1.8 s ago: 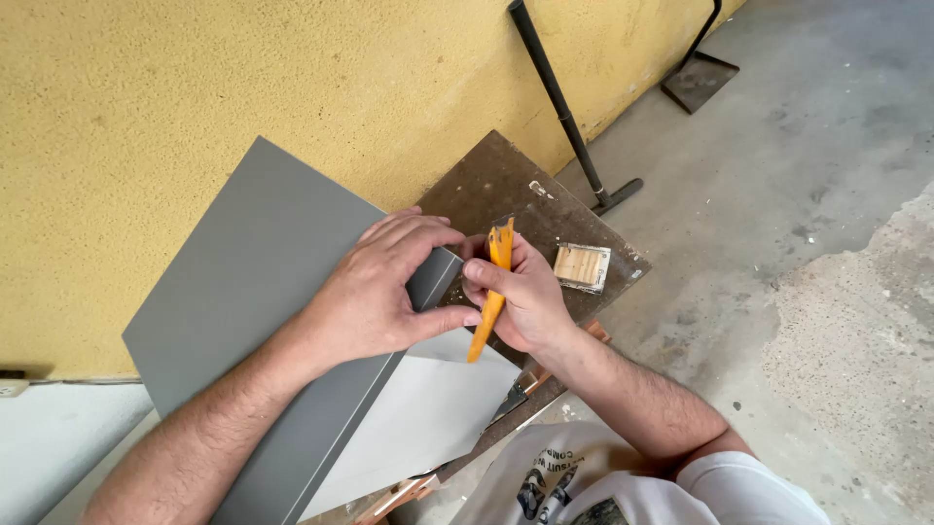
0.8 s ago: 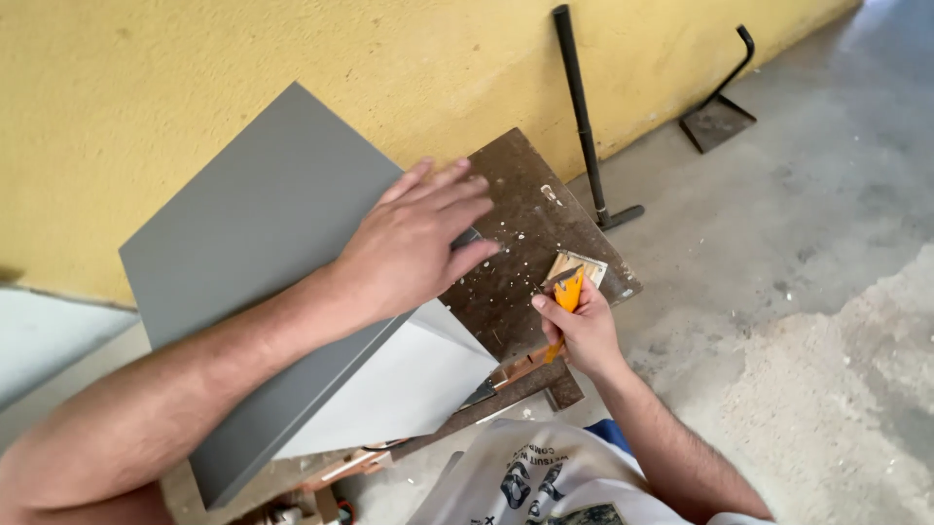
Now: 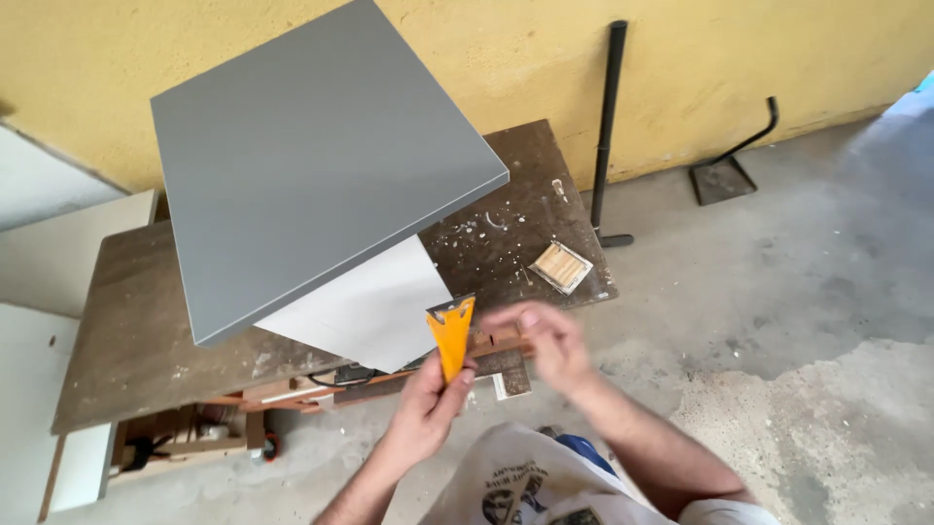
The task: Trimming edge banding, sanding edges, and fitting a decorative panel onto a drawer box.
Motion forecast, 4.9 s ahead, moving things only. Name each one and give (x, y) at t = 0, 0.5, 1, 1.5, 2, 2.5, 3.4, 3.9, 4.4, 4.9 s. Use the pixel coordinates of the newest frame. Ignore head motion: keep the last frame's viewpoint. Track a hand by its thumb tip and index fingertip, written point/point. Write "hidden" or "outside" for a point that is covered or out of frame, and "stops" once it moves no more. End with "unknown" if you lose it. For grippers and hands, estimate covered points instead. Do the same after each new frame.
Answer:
yellow razor scraper: (452, 343) (364, 146) (361, 132) (375, 108) (378, 120) (385, 133) (384, 120) (393, 112) (399, 107) (398, 105)
left hand: (469, 378)/(473, 371) (391, 163)/(357, 198) (388, 137)/(381, 167) (400, 137)/(377, 181) (399, 134)/(373, 178) (406, 138)/(376, 178) (410, 134)/(377, 179) (411, 139)/(380, 178) stops
right hand: (528, 317)/(493, 322) (526, 162)/(528, 165) (521, 192)/(512, 165) (512, 182)/(518, 163) (524, 161)/(524, 155) (517, 167)/(524, 163) stops

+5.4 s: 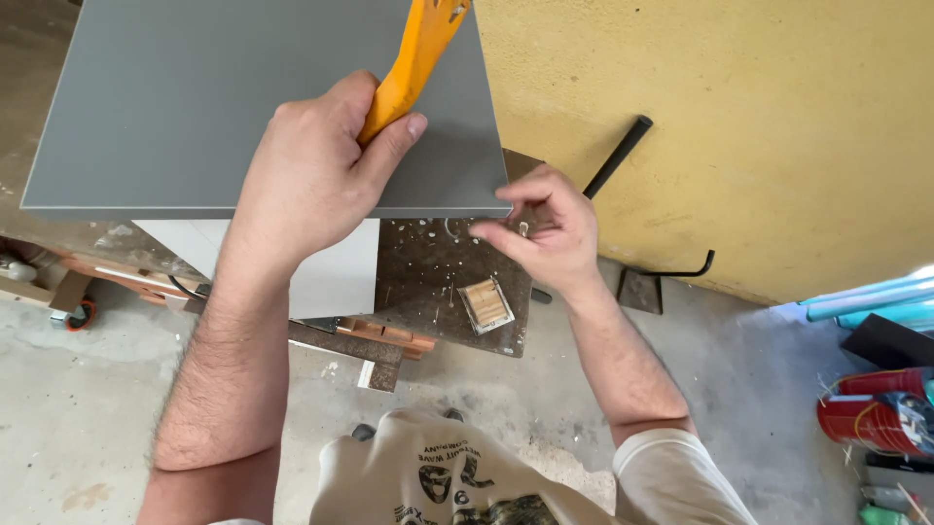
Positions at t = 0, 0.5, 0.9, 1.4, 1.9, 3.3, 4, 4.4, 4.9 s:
yellow razor scraper: (410, 70) (401, 63) (394, 66) (399, 67) (402, 63) (404, 67) (395, 60) (391, 67) (392, 68)
right hand: (473, 230)/(504, 198) (513, 231)/(521, 223) (505, 217)/(510, 199) (501, 217)/(506, 197) (505, 216)/(510, 195) (468, 227)/(495, 191) (501, 230)/(512, 220) (504, 213)/(512, 216) (506, 213)/(514, 219)

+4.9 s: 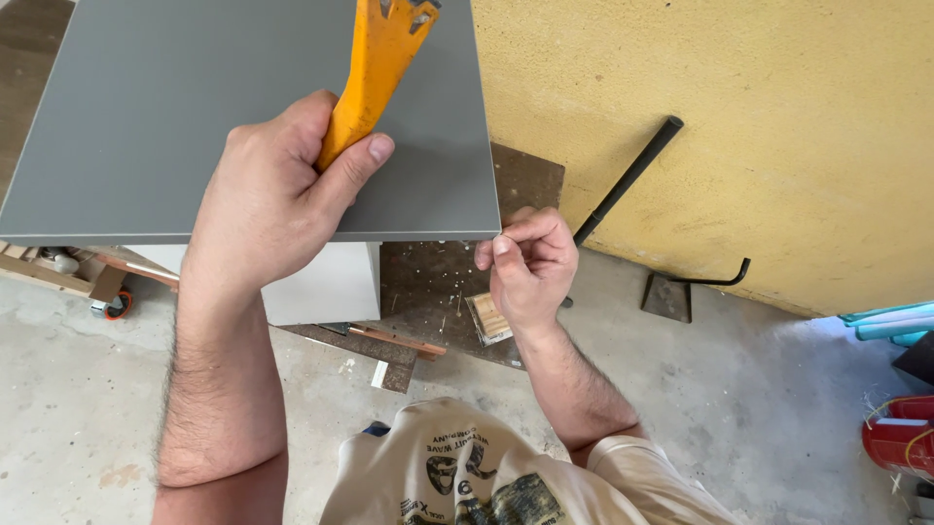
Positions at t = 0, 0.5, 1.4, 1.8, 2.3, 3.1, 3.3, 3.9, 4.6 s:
right hand: (500, 236)/(510, 241) (498, 236)/(508, 245) (499, 231)/(510, 240) (528, 243)/(511, 244) (493, 241)/(504, 240) (495, 240)/(504, 244) (497, 234)/(509, 239) (498, 231)/(509, 237) (518, 241)/(522, 230)

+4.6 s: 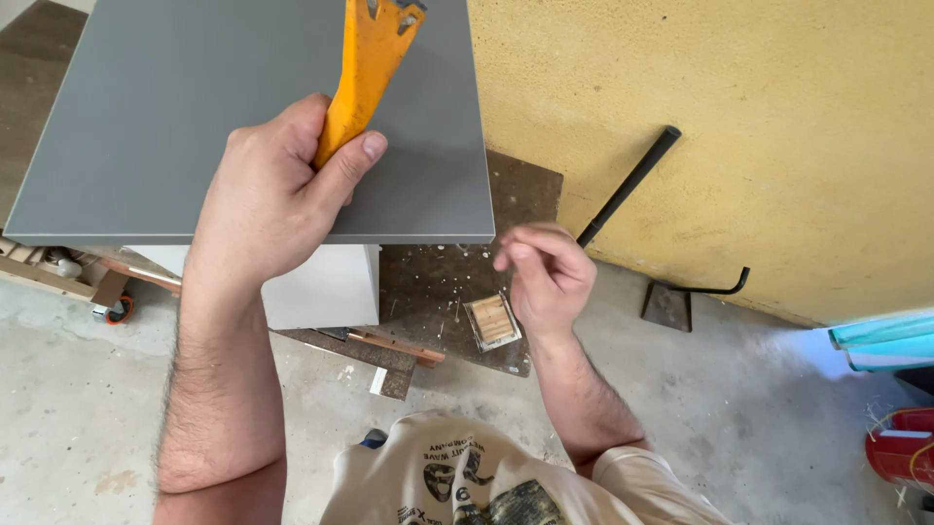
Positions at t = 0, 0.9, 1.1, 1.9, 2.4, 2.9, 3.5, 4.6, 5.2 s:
yellow razor scraper: (359, 90) (377, 85) (385, 90) (298, 125) (607, 330) (603, 329) (595, 329) (583, 331) (548, 319)
white drawer box with gray front panel: (270, 120) (270, 120) (294, 117) stops
left hand: (370, 136)/(316, 173) (377, 126)/(353, 167) (375, 132)/(351, 176) (311, 139)/(324, 145) (474, 307)/(479, 305) (487, 246)/(485, 226) (483, 247)/(486, 226) (507, 237)/(499, 229) (526, 237)/(521, 213)
right hand: (514, 247)/(518, 236) (546, 222)/(525, 219) (433, 254)/(491, 167) (544, 235)/(531, 201) (566, 314)/(563, 312) (560, 323)/(558, 322) (553, 323)/(551, 324) (542, 327)/(541, 328) (522, 320)/(523, 312)

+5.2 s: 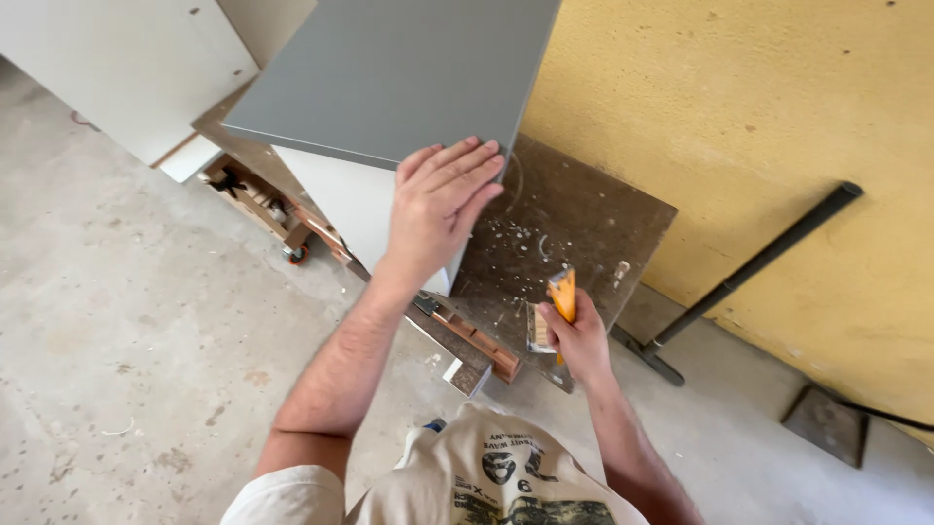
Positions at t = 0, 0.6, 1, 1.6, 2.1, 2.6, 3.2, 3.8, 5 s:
yellow razor scraper: (563, 306) (581, 267) (574, 272) (542, 263) stops
white drawer box with gray front panel: (397, 95) (397, 95) (397, 95) (397, 95) (397, 95) (397, 95) (397, 95) (397, 95) (339, 106)
left hand: (505, 185)/(504, 163) (503, 188)/(513, 157) (502, 197)/(505, 186) (413, 175)/(409, 175) (308, 154)/(297, 116) (336, 160)/(335, 132) (485, 166)/(482, 183) (324, 195)/(351, 152) (193, 20)/(215, 32)
right hand: (544, 305)/(550, 301) (573, 275)/(588, 257) (560, 283)/(577, 267) (514, 250)/(515, 244) (413, 216)/(494, 179) (457, 257)/(480, 228) (522, 323)/(568, 303) (566, 202)/(566, 191) (581, 34)/(503, 43)

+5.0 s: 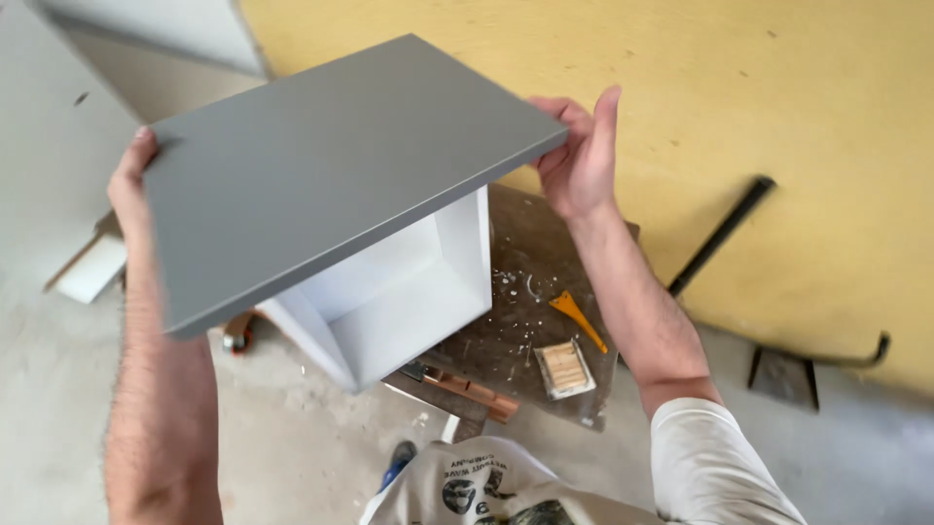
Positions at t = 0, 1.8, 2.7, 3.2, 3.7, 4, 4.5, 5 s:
yellow razor scraper: (576, 316) (567, 284) (502, 164) (490, 155) (493, 154) (494, 152) stops
white drawer box with gray front panel: (343, 197) (325, 159) (319, 155) (336, 135) (332, 134) stops
left hand: (153, 130)/(179, 138) (242, 29)/(250, 22) (509, 166)/(497, 106) (507, 153)/(489, 111) (500, 137)/(483, 116) (498, 134)/(480, 117) stops
right hand: (619, 99)/(532, 114) (555, 277)/(560, 272) (507, 179)/(512, 145) (500, 168)/(496, 140) (496, 170)/(495, 140) (498, 163)/(491, 136) stops

